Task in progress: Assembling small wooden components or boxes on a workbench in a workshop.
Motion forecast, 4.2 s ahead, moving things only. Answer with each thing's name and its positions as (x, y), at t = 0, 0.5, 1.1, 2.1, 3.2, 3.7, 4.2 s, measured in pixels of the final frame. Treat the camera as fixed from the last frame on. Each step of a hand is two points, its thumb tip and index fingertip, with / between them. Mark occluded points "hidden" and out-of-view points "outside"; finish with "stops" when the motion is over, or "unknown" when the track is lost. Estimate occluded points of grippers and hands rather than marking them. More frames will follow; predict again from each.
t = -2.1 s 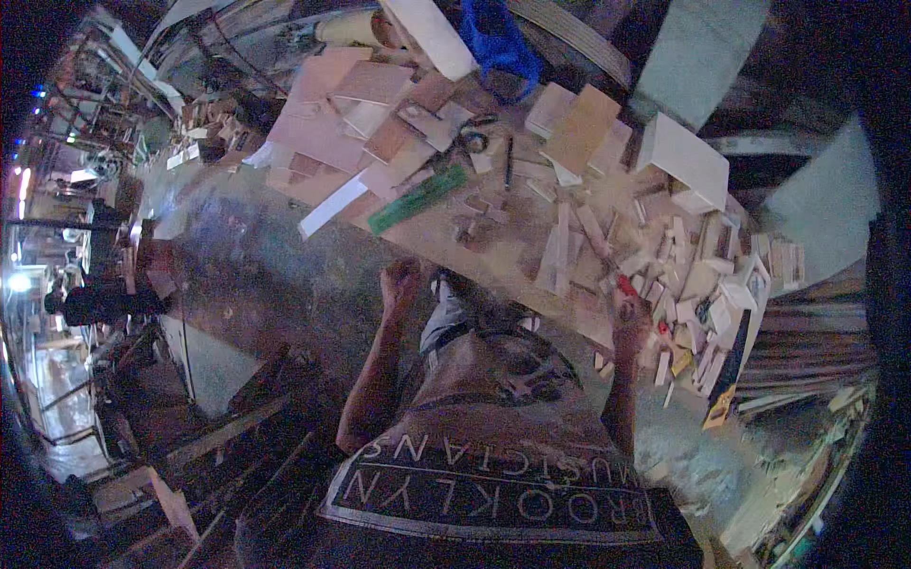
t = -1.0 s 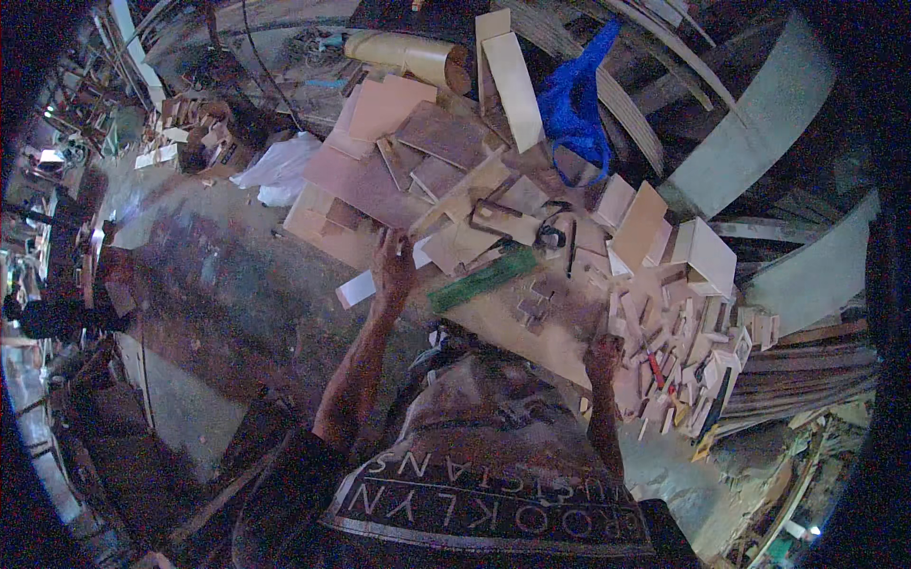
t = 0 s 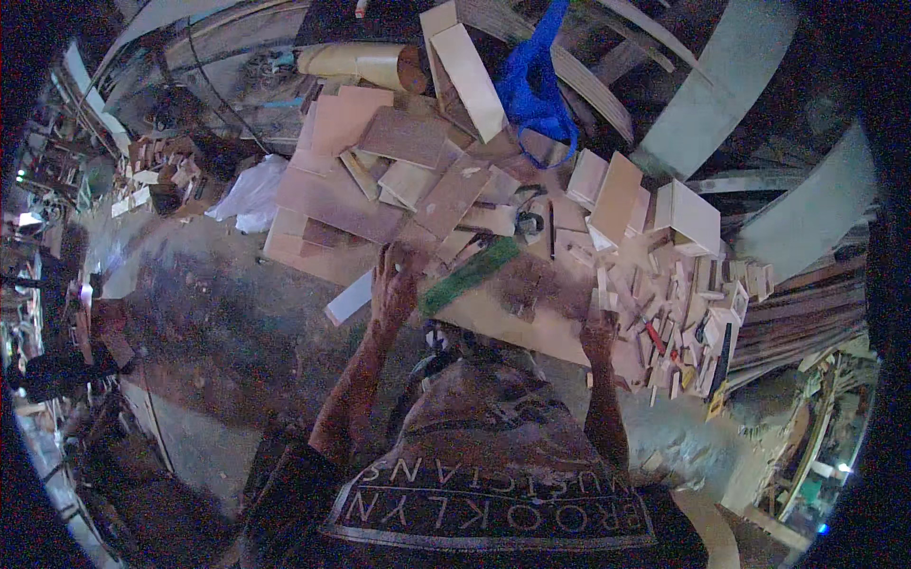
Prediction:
long brown plywood plank: (447, 205) (442, 201) (405, 193) (418, 200) stops
slotted wooden panel: (490, 222) (490, 222) (490, 222) (463, 176) (480, 190) stops
left hand: (410, 276)/(419, 253) (416, 258)/(401, 232) (400, 246)/(374, 223) (449, 201)/(440, 167) (474, 308)/(479, 288) (495, 275)/(501, 262) (499, 278)/(506, 267)
right hand: (592, 330)/(602, 320) (580, 322)/(587, 311) (577, 327)/(582, 314) (568, 320)/(594, 308) (549, 290)/(551, 280) (552, 291)/(553, 281) (549, 278)/(552, 265)

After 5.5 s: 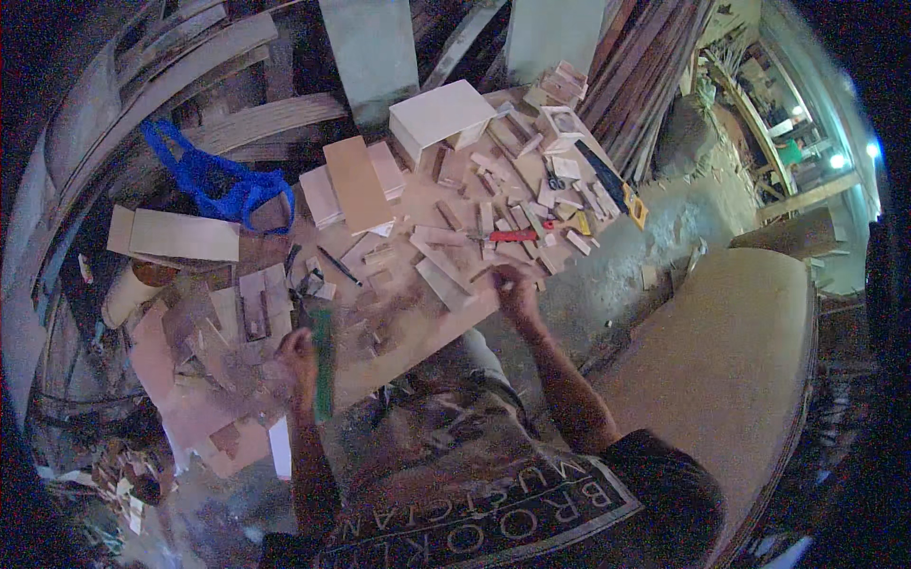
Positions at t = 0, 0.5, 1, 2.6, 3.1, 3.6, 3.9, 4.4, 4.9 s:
left hand: (307, 339)/(304, 334) (280, 399)/(275, 393) (384, 408)/(378, 406) (357, 366)/(349, 356) (361, 353)/(353, 341) (381, 366)/(365, 348) (363, 374)/(353, 362) (352, 364)/(340, 351) (363, 347)/(353, 340)
right hand: (493, 282)/(494, 267) (558, 149)/(561, 135) (539, 132)/(535, 125) (478, 276)/(466, 261) (416, 347)/(402, 319) (382, 348)/(366, 317) (393, 344)/(375, 307) (403, 338)/(378, 313) (422, 327)/(411, 294)

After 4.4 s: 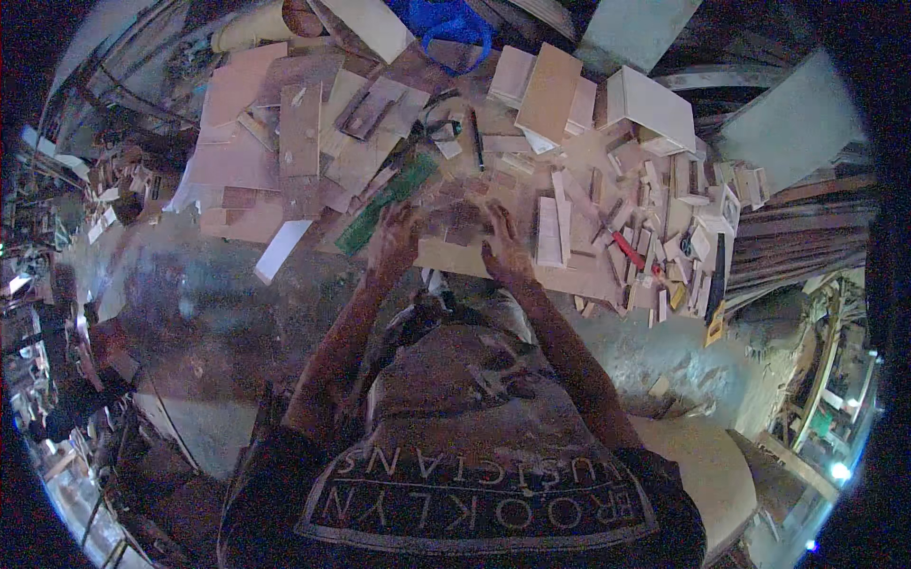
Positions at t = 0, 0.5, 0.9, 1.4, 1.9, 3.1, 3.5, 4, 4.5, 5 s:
small brown wooden piece: (434, 228) (442, 212) (449, 217) (455, 220) (463, 216) (578, 254) (540, 251) (576, 245) (547, 252) (523, 239)
left hand: (419, 226)/(419, 206) (440, 222)/(437, 209) (446, 222)/(443, 212) (456, 225)/(452, 213) (463, 224)/(454, 212) (580, 264)/(579, 253) (538, 260)/(531, 250) (576, 260)/(564, 249) (542, 265)/(542, 252) (527, 254)/(522, 244)
right hand: (484, 245)/(486, 205) (508, 251)/(525, 217) (483, 241)/(497, 192) (493, 251)/(488, 205) (505, 253)/(497, 209) (649, 260)/(648, 243) (731, 223)/(742, 214) (702, 212)/(702, 199) (723, 208)/(725, 196) (581, 249)/(592, 207)

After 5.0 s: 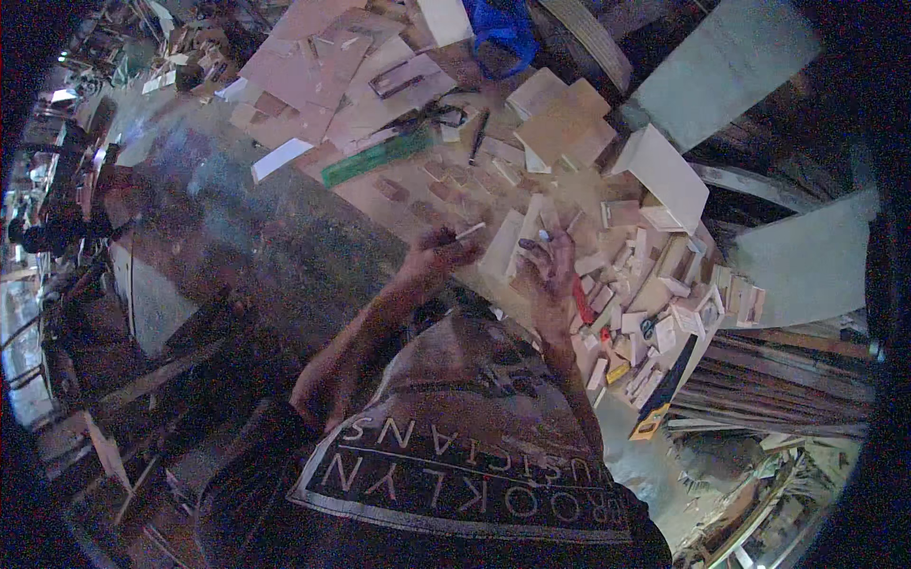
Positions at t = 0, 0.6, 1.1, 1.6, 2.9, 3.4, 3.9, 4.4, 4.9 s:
small brown wooden piece: (470, 230) (419, 207) (443, 223) (446, 227) (449, 227) (453, 212) (444, 205) stops
left hand: (467, 245)/(469, 236) (421, 225)/(428, 205) (445, 231)/(443, 229) (447, 238)/(446, 244) (447, 233)/(460, 233) (445, 224)/(446, 212) (451, 212)/(449, 201) stops
right hand: (519, 262)/(549, 229) (483, 244)/(530, 233) (460, 231)/(507, 214) (463, 231)/(507, 210) (472, 231)/(522, 212) (470, 223)/(517, 208) (461, 234)/(479, 196) (465, 244)/(464, 194) (464, 234)/(468, 195)

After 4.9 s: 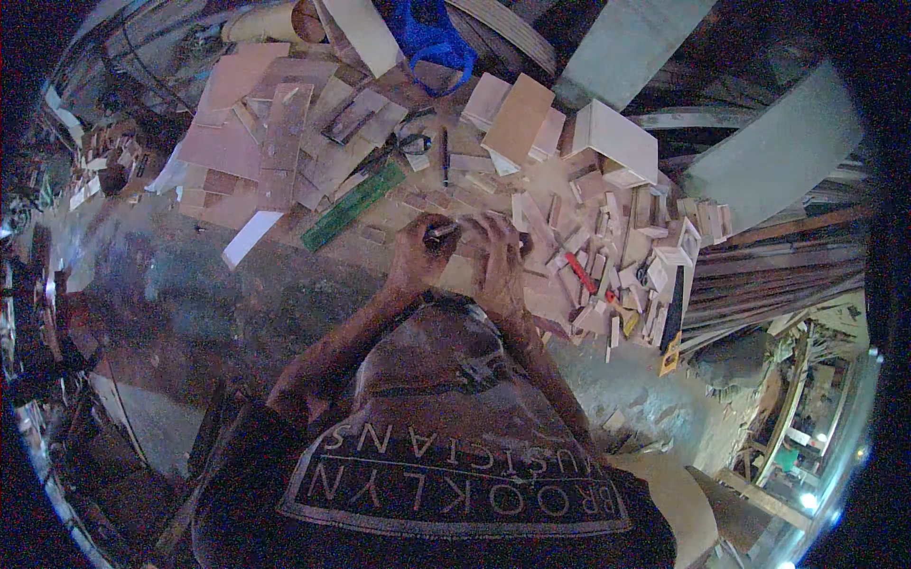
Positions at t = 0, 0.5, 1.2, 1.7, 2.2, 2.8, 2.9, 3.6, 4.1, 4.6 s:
small brown wooden piece: (444, 230) (446, 233) (468, 232) (485, 235) (433, 261) (428, 260) (426, 261) stops
small brown wooden piece: hidden hidden (439, 236) (437, 232) (404, 256) stops
left hand: (453, 234)/(445, 225) (452, 238)/(443, 229) (451, 248)/(450, 242) (434, 246)/(444, 235) (409, 258)/(405, 259) (413, 263)/(410, 257) (409, 263)/(406, 257) (419, 270)/(419, 241) (410, 270)/(411, 249) (415, 271)/(416, 243)
right hand: (479, 255)/(475, 218) (484, 251)/(483, 214) (492, 236)/(518, 204) (490, 238)/(509, 216) (436, 264)/(439, 250) (427, 271)/(433, 241) (425, 271)/(432, 240) (428, 274)/(438, 242) (420, 280)/(439, 241) (420, 280)/(434, 237)

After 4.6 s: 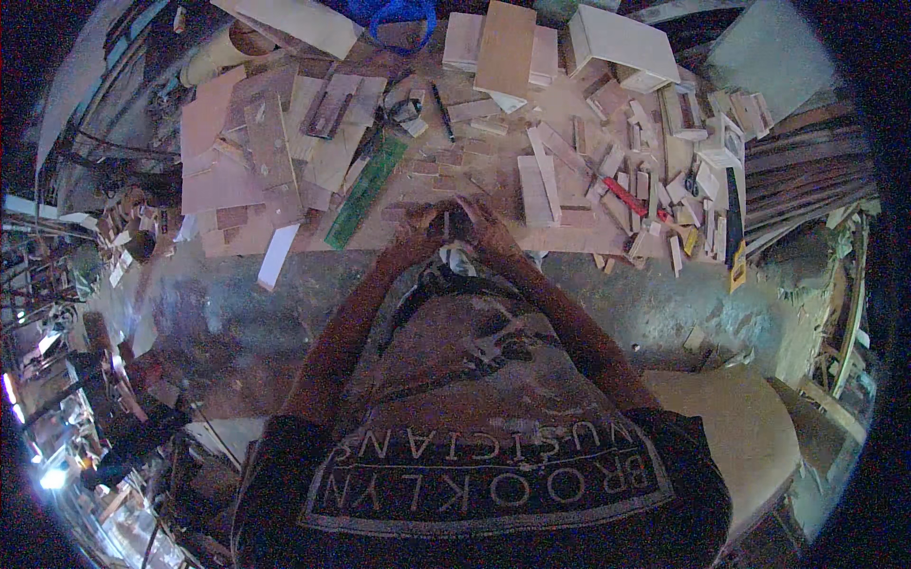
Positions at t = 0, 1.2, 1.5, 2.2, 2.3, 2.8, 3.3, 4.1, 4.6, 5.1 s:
small brown wooden piece: (446, 223) (450, 220) (454, 216) (459, 209) (459, 212) (457, 219) (456, 222) (450, 224) (442, 216) (444, 216)
left hand: (454, 236)/(448, 207) (448, 225)/(449, 216) (457, 220)/(460, 216) (449, 217)/(456, 209) (454, 219)/(460, 213) (466, 237)/(468, 221) (469, 237)/(466, 215) (457, 235)/(457, 220) (446, 222)/(447, 211) (446, 222)/(448, 214)
right hand: (461, 244)/(463, 198) (468, 223)/(475, 196) (473, 226)/(476, 196) (480, 225)/(483, 189) (479, 225)/(480, 191) (471, 206)/(475, 188) (478, 207)/(482, 187) (469, 215)/(474, 190) (474, 227)/(470, 198) (474, 224)/(468, 206)

